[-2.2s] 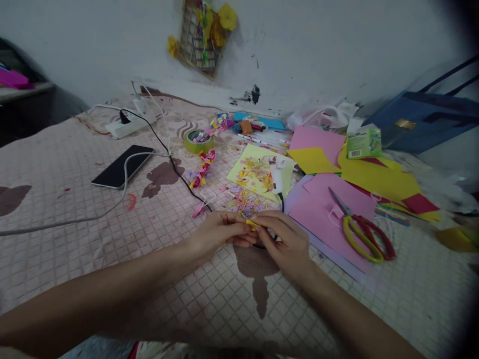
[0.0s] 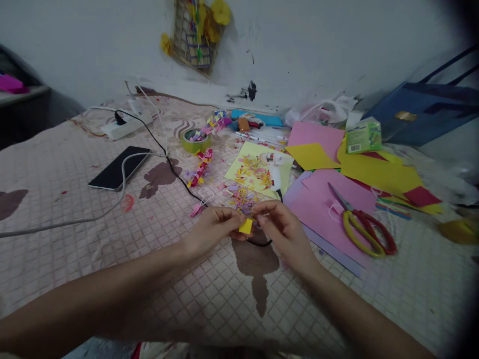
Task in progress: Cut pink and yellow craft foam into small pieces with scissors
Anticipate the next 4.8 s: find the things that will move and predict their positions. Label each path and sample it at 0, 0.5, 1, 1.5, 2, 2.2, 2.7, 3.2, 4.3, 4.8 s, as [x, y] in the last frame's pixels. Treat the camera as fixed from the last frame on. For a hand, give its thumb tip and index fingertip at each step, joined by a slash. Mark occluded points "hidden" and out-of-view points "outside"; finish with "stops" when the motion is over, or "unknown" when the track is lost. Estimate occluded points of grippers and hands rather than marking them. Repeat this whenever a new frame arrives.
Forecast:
left hand: [251, 219]/[252, 229] [249, 216]/[250, 224] [250, 215]/[253, 226] [249, 213]/[254, 225] [252, 222]/[251, 225] [251, 221]/[251, 225] [252, 222]/[248, 228] [251, 221]/[244, 229] [250, 214]/[246, 229] [248, 210]/[249, 229]
right hand: [260, 218]/[255, 213] [253, 229]/[248, 230] [253, 221]/[253, 224] [252, 221]/[253, 224] [253, 218]/[253, 219] [255, 215]/[251, 217] [253, 219]/[251, 224] [250, 219]/[252, 233] [249, 224]/[253, 234] [260, 225]/[252, 228]

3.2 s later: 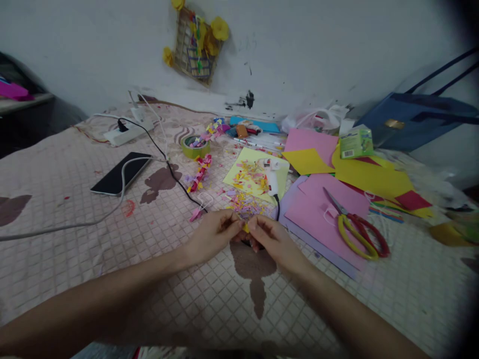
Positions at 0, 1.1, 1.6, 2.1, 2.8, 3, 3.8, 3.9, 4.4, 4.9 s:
left hand: [249, 224]/[242, 233] [247, 218]/[244, 233] [246, 214]/[246, 232] [251, 225]/[244, 236] [252, 223]/[247, 235] [249, 217]/[248, 235] [253, 226]/[250, 239] [252, 223]/[250, 238] [251, 223]/[246, 234] [251, 229]/[251, 220]
right hand: [247, 223]/[250, 236] [247, 227]/[251, 238] [257, 228]/[249, 231] [247, 227]/[251, 238] [250, 223]/[251, 233] stops

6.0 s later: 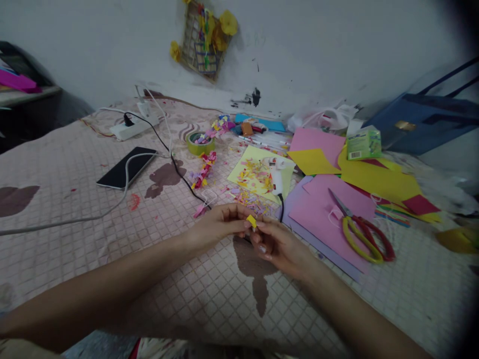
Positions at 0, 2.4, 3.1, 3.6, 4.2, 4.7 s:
small folded yellow foam piece: [252, 221] [234, 196] [224, 183] [225, 184] [230, 190] [233, 194]
scissors with red and yellow handles: [355, 227] hidden [259, 246] stops
left hand: [254, 226]/[256, 220] [237, 196]/[237, 191] [224, 186]/[223, 180] [224, 187]/[225, 182] [234, 191]/[232, 189] [236, 195]/[233, 190]

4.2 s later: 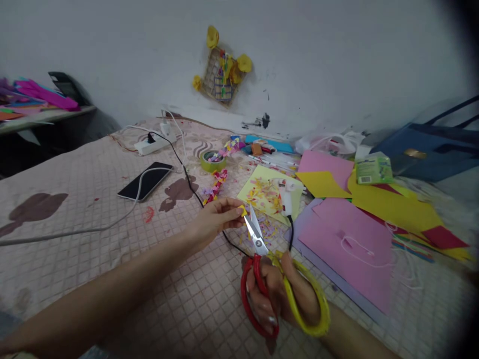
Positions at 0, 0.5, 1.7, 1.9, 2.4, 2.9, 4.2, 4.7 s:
scissors with red and yellow handles: [269, 266] [270, 269] [267, 273] [267, 274] [265, 277] [264, 278] [272, 271] [267, 275]
left hand: [247, 212]/[244, 208] [249, 215]/[246, 209] [249, 218]/[244, 209] [249, 218]/[244, 210] [249, 220]/[244, 212] [249, 221]/[244, 212] [239, 217]/[238, 212] [235, 209]/[238, 205]
right hand: [282, 250]/[250, 287] [281, 256]/[249, 286] [276, 269]/[255, 294] [275, 272]/[256, 297] [273, 276]/[253, 299] [272, 277]/[253, 298] [284, 257]/[259, 290] [278, 261]/[252, 303]

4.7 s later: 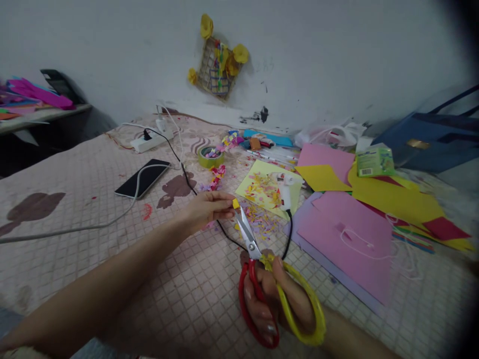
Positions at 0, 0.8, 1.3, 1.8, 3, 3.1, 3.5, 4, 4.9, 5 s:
small folded yellow foam piece: [236, 203] [238, 204] [238, 203] [238, 202] [243, 211] [243, 212] [242, 213] [243, 214] stops
left hand: [233, 205]/[235, 201] [235, 204]/[237, 201] [234, 204]/[238, 201] [233, 205]/[238, 201] [241, 210]/[243, 209] [242, 213]/[242, 210] [243, 217]/[241, 210] [243, 217]/[243, 209] stops
right hand: [274, 255]/[249, 297] [276, 252]/[253, 295] [280, 248]/[252, 295] [278, 248]/[255, 295] [278, 246]/[256, 287] [277, 247]/[254, 288] [277, 255]/[248, 292] [275, 262]/[247, 294] [272, 271]/[246, 299] [270, 272]/[245, 300]

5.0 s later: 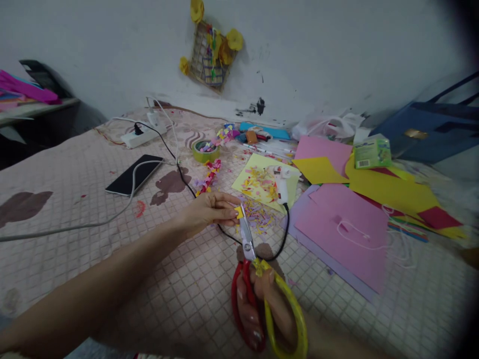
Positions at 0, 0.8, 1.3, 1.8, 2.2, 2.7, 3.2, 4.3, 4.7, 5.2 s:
small folded yellow foam piece: [239, 212] [237, 215] [237, 219] [237, 219] [234, 213] [231, 201] stops
scissors with red and yellow handles: [255, 272] [254, 275] [266, 262] [265, 260] [265, 262] [259, 272] stops
left hand: [240, 215]/[241, 205] [238, 217]/[241, 206] [239, 219]/[235, 221] [237, 218]/[231, 221] [236, 208]/[231, 212] [229, 198]/[230, 201] stops
right hand: [266, 266]/[241, 295] [267, 273]/[241, 302] [279, 257]/[251, 276] [275, 256]/[252, 280] [277, 253]/[250, 283] [276, 255]/[245, 301] [275, 254]/[244, 300] stops

